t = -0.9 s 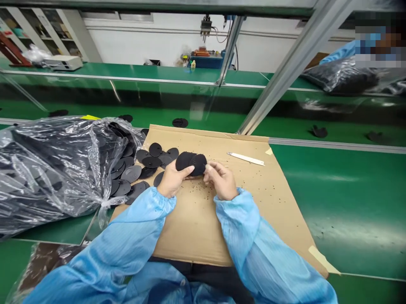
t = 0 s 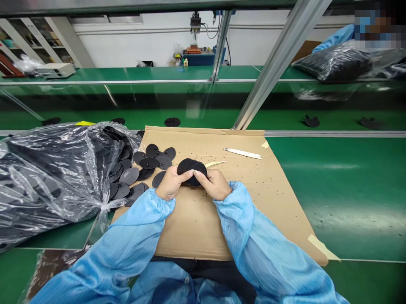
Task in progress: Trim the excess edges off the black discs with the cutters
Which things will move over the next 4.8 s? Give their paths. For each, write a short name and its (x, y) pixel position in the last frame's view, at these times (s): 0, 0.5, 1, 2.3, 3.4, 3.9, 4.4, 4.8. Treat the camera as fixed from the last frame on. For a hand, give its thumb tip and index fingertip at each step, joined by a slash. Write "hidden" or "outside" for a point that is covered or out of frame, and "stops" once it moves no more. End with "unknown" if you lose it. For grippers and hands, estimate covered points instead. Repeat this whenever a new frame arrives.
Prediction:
stack of black discs: (192, 171) (187, 165) (189, 169) (205, 124) stops
pair of black oval discs: (169, 154) (169, 154) (169, 154) (169, 152) (190, 172) (193, 174) (192, 176) (191, 178)
fanned cluster of black discs: (311, 122) (311, 122) (311, 122) (311, 122) (311, 122) (311, 122) (294, 116) (261, 121)
left hand: (194, 171)/(194, 167) (189, 164)/(187, 159) (190, 167)/(192, 171) (199, 173)/(199, 172) (195, 168)/(192, 169) (205, 177)/(198, 172) unknown
right hand: (195, 172)/(199, 182) (191, 176)/(193, 171) (195, 174)/(190, 172) (171, 155)/(168, 148) (223, 163)/(219, 153) (289, 137)/(292, 131) (288, 124)/(298, 123) (266, 131)/(274, 124)

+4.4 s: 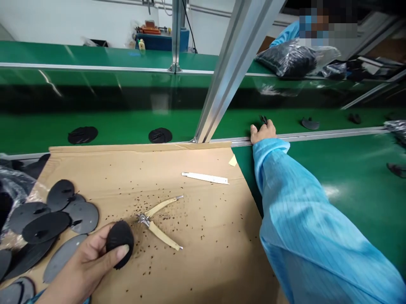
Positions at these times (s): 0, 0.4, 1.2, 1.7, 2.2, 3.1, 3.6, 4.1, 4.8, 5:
cream-handled cutters: (155, 220) (155, 220) (145, 215) (154, 221) (137, 231) (150, 226) (146, 249) (133, 270) (121, 253) (112, 273)
pair of black oval discs: (109, 258) (104, 267) hidden hidden hidden hidden hidden hidden hidden hidden
fanned cluster of black discs: (261, 124) (219, 154) (43, 291) (48, 281) (47, 281) (57, 284) outside outside outside outside
right hand: (253, 127)/(263, 125) (228, 155)/(239, 141) (143, 220)/(145, 208) (155, 232)/(151, 205) (130, 244)/(135, 213) (132, 240)/(144, 220) (123, 255)/(134, 234) (109, 270)/(123, 254) (118, 256)/(115, 224) (103, 276)/(108, 241)

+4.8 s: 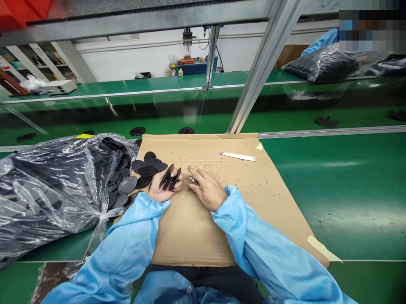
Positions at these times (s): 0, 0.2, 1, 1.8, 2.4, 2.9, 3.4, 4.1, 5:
cream-handled cutters: (193, 181) (191, 186) (192, 194) (191, 197) (202, 174) (212, 174) stops
fanned cluster of black discs: (170, 178) (173, 180) (180, 187) (182, 188) (188, 171) (190, 174) (186, 167) (187, 175) (190, 181)
left hand: (173, 164)/(172, 177) (176, 164)/(174, 180) (184, 169)/(179, 181) (186, 170)/(178, 183) (183, 166)/(187, 169) (186, 171)/(190, 172) (183, 169)/(178, 166) (189, 175)/(186, 167) (193, 183)/(194, 178)
right hand: (190, 184)/(187, 169) (186, 188)/(185, 176) (190, 196)/(192, 198) (191, 199)/(193, 200) (202, 171)/(205, 163) (192, 180)/(192, 178) (200, 171)/(203, 170) (193, 176)/(200, 178) (190, 181)/(198, 190)

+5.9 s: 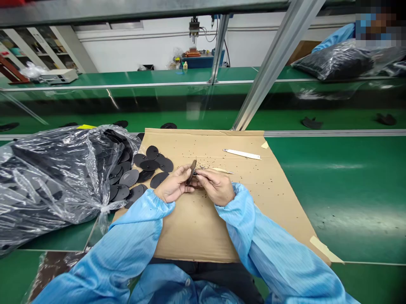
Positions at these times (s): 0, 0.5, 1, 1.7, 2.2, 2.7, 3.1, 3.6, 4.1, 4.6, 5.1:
fanned cluster of black discs: (192, 172) (194, 174) (191, 171) (192, 146) (178, 126) stops
pair of dark grey oval discs: (166, 165) (166, 165) (166, 165) (166, 165) (166, 165) (167, 165) (173, 159) (174, 161) (184, 167) (186, 174) (185, 175)
left hand: (192, 170)/(194, 168) (194, 172)/(196, 170) (194, 170)/(191, 165) (193, 167)/(189, 163) (195, 171)/(193, 169) (190, 171)/(193, 168) (192, 176)/(194, 174) (178, 159)/(177, 159) (189, 169)/(186, 162) (192, 175)/(192, 170) (192, 171)/(189, 167)
right hand: (198, 176)/(191, 173) (199, 175)/(192, 174) (201, 169)/(199, 172) (207, 143)/(208, 144) (187, 145)/(185, 143) (167, 168)/(166, 158) (172, 155)/(178, 155) (198, 160)/(202, 158) (202, 166)/(202, 159) (195, 174)/(190, 168) (194, 173)/(191, 172)

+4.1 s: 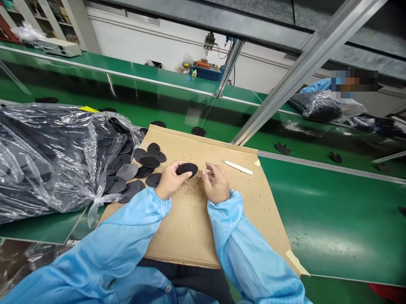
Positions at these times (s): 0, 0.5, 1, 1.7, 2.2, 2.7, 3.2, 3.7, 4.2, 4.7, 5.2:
pair of dark grey oval discs: (187, 170) (188, 177) stops
left hand: (192, 173)/(189, 165) (193, 179)/(193, 174) (194, 175)/(190, 171) stops
right hand: (204, 172)/(204, 165) (196, 179)/(192, 172) (195, 177)/(191, 176) stops

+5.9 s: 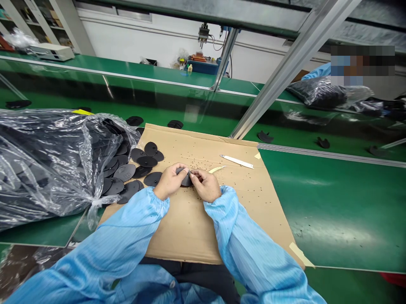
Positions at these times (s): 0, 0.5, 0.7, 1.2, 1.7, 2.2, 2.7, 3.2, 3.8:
pair of dark grey oval discs: (185, 177) (184, 176) (184, 176) (185, 176) (184, 177) (185, 176) (184, 176) (186, 176) (195, 186)
left hand: (188, 168)/(188, 169) (191, 171)/(189, 169) (189, 170)/(188, 169) (186, 173)/(188, 169) (188, 173)/(189, 170) (189, 175)/(189, 170) (191, 175)/(189, 169) (190, 172)/(188, 169) (193, 177)/(193, 174)
right hand: (191, 175)/(189, 176) (192, 175)/(189, 175) (191, 175)/(189, 175) (191, 175)/(188, 176) (191, 175)/(188, 176) (191, 175)/(188, 176) (191, 175)/(188, 176) (194, 173)/(191, 170) (256, 141)/(263, 138)

